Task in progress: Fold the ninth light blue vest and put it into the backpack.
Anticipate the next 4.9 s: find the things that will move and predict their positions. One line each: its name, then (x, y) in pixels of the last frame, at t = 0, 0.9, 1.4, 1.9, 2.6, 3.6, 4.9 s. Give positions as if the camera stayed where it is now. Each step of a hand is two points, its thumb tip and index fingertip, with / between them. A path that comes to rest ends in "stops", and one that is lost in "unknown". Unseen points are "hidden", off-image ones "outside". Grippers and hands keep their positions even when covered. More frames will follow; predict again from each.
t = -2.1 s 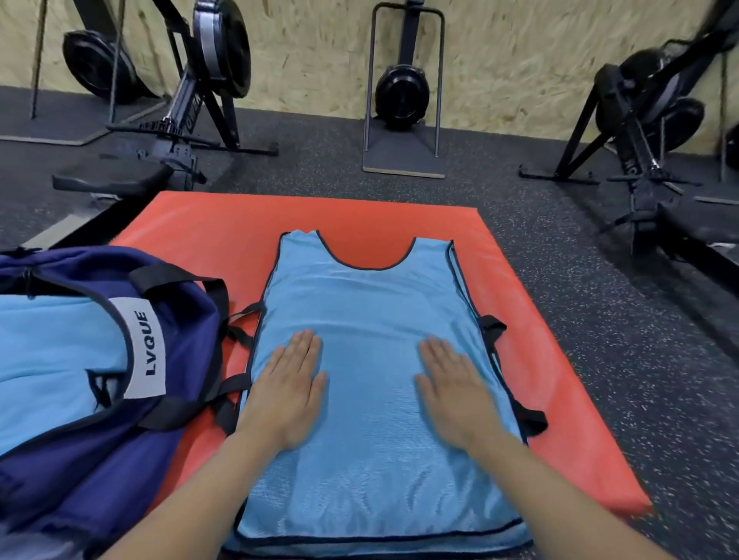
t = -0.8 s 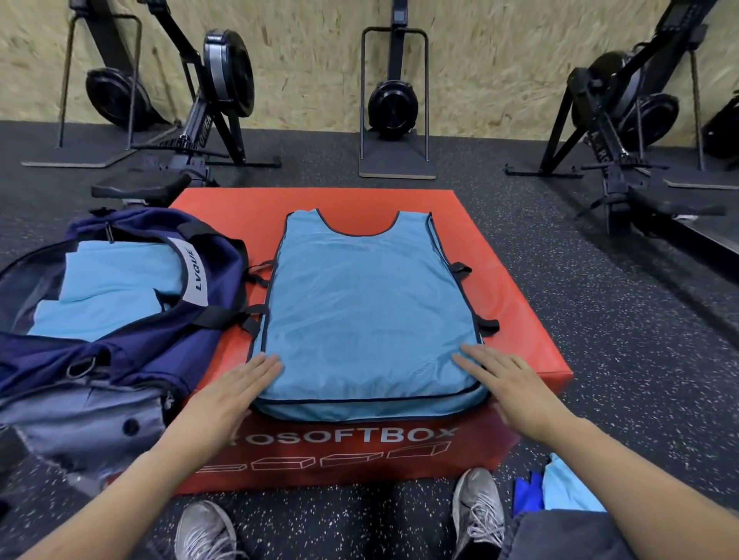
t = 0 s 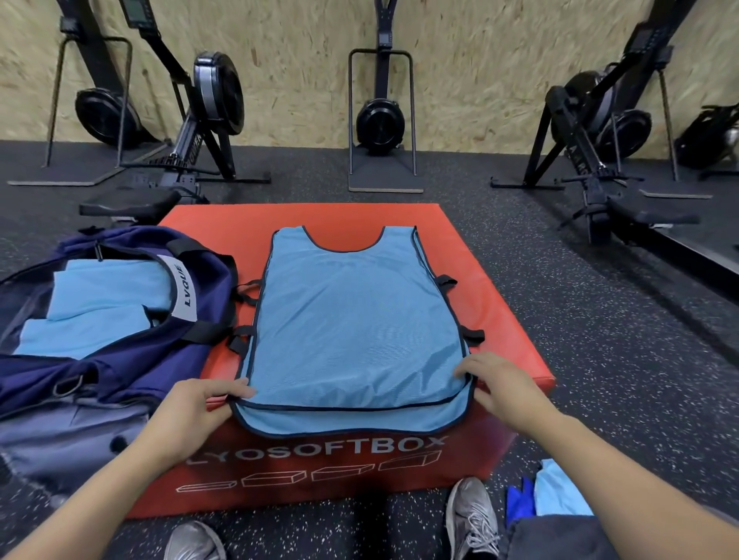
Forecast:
light blue vest with black trim: (352, 327) (358, 337) (362, 345) (363, 331) (366, 317) (360, 307) (398, 328)
left hand: (237, 407)/(253, 396) (248, 278)/(247, 267) (260, 346)/(274, 333) (260, 324)/(274, 303) (262, 302)/(280, 275) (326, 310)/(322, 293) (304, 351)/(297, 355)
right hand: (481, 393)/(456, 378) (465, 295)/(456, 289) (457, 318)/(447, 306) (456, 314)/(442, 297) (453, 292)/(439, 276) (365, 305)/(367, 287) (487, 337)/(495, 318)

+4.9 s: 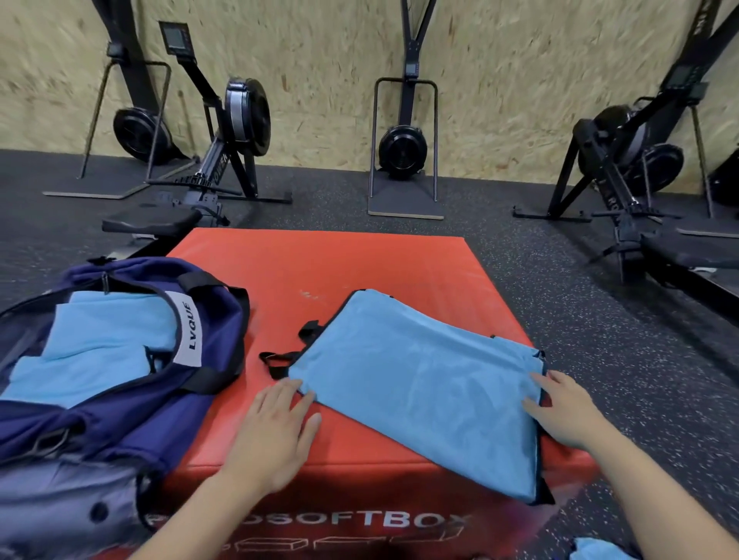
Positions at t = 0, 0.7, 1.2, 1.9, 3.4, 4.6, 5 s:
light blue vest with black trim: (421, 387) (390, 365) (381, 340) (386, 365) (384, 375) (379, 394) (381, 393)
left hand: (315, 410)/(306, 409) (316, 322)/(307, 311) (346, 342)/(339, 323) (303, 449)/(324, 423) (282, 424)/(315, 404) (332, 375)/(332, 375) (335, 386)/(327, 349)
right hand: (524, 403)/(532, 378) (462, 394)/(453, 363) (454, 393)/(452, 365) (489, 461)/(476, 415) (492, 434)/(478, 424) (416, 337)/(410, 324) (361, 380)/(357, 352)

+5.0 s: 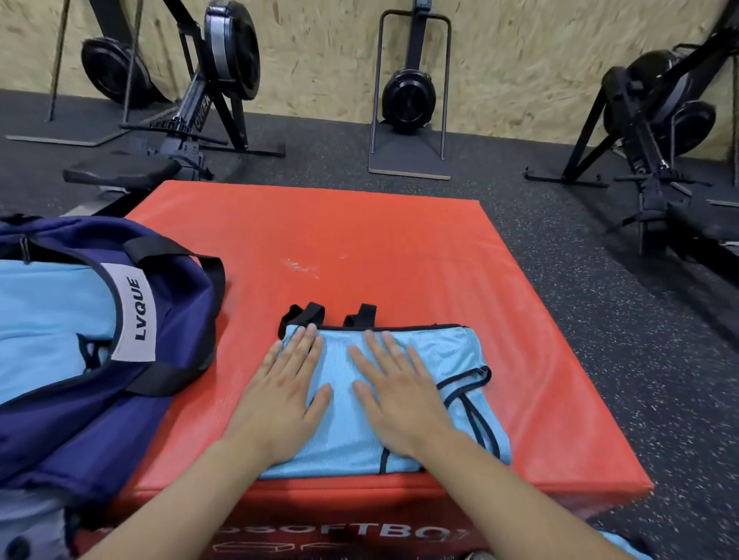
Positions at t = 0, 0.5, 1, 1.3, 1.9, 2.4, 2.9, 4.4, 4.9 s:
light blue vest with black trim: (379, 398) (379, 398) (379, 398) (379, 398) (379, 398) (384, 398) (419, 342) (450, 410) (430, 399)
left hand: (326, 384)/(316, 337) (350, 398)/(356, 355) (332, 386)/(328, 345) (331, 396)/(314, 345) (320, 391)/(310, 344) (317, 385)/(315, 359) (315, 379)/(314, 344) (361, 489)/(382, 461) (368, 406)/(363, 364)
right hand: (358, 379)/(354, 342) (369, 372)/(368, 329) (435, 356)/(440, 316) (402, 387)/(400, 344) (419, 382)/(412, 343) (395, 353)/(373, 348) (443, 336)/(444, 308) (522, 480)/(520, 484) (472, 397)/(460, 365)

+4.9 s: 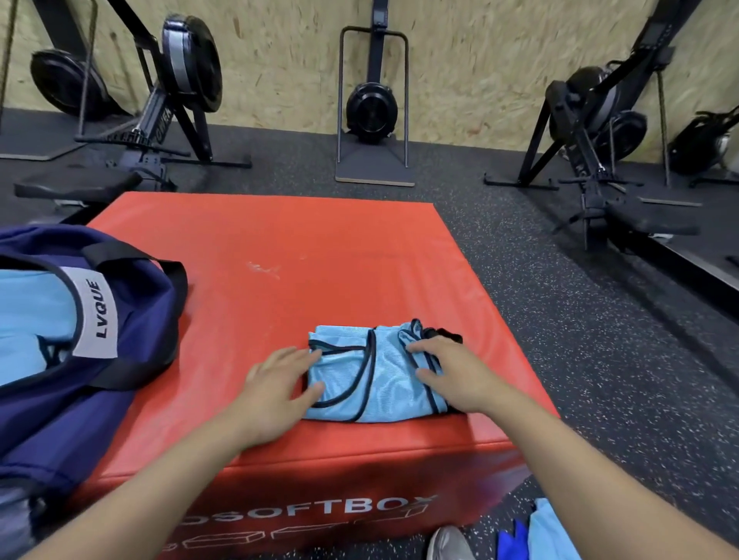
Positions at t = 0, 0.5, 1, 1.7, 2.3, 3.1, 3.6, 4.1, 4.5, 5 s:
light blue vest with black trim: (375, 373) (377, 367) (382, 364) (376, 365) (376, 365) (338, 356) (316, 398) (320, 374) (329, 367) (334, 366)
left hand: (320, 383)/(320, 352) (324, 359)/(324, 326) (272, 368)/(281, 330) (255, 373)/(268, 332) (329, 354)/(335, 318) (269, 397)/(282, 360) (247, 510)/(263, 479) (273, 464)/(299, 441) (278, 381)/(300, 351) (300, 370)/(315, 360)
right hand: (418, 374)/(408, 347) (374, 339)/(379, 306) (338, 350)/(348, 318) (322, 339)/(336, 307) (372, 366)/(381, 326) (356, 373)/(341, 346) (393, 484)/(366, 462) (393, 426)/(370, 398) (380, 374)/(375, 354) (369, 368)/(359, 355)

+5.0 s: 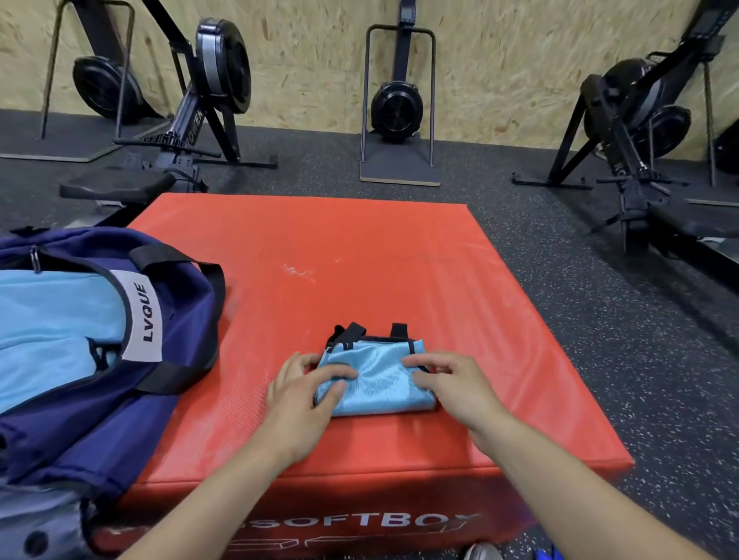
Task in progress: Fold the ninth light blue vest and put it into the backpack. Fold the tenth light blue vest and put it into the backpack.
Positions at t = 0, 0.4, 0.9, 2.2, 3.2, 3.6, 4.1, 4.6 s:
light blue vest with black trim: (376, 376) (375, 378) (284, 376) (18, 296) outside stops
left hand: (342, 380)/(357, 369) (346, 386)/(368, 367) (250, 390)/(268, 336) (23, 302)/(28, 283) (38, 303)/(48, 271) (38, 316)/(40, 275) (19, 304)/(27, 261) (5, 297)/(21, 229)
right hand: (413, 379)/(402, 365) (412, 385)/(394, 364) (341, 389)/(332, 347) (83, 306)/(86, 259) (54, 298)/(83, 263) (60, 311)/(84, 273) (47, 293)/(73, 255) (67, 282)/(102, 220)

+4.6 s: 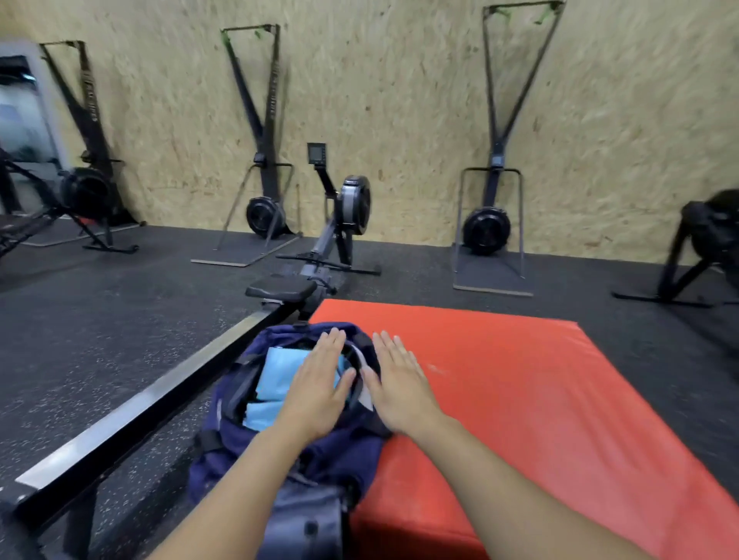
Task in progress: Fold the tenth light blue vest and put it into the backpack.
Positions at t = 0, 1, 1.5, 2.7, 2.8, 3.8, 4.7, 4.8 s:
left hand: (353, 369)/(340, 333) outside outside outside outside outside unknown
right hand: (364, 364)/(376, 330) outside outside outside outside outside outside outside

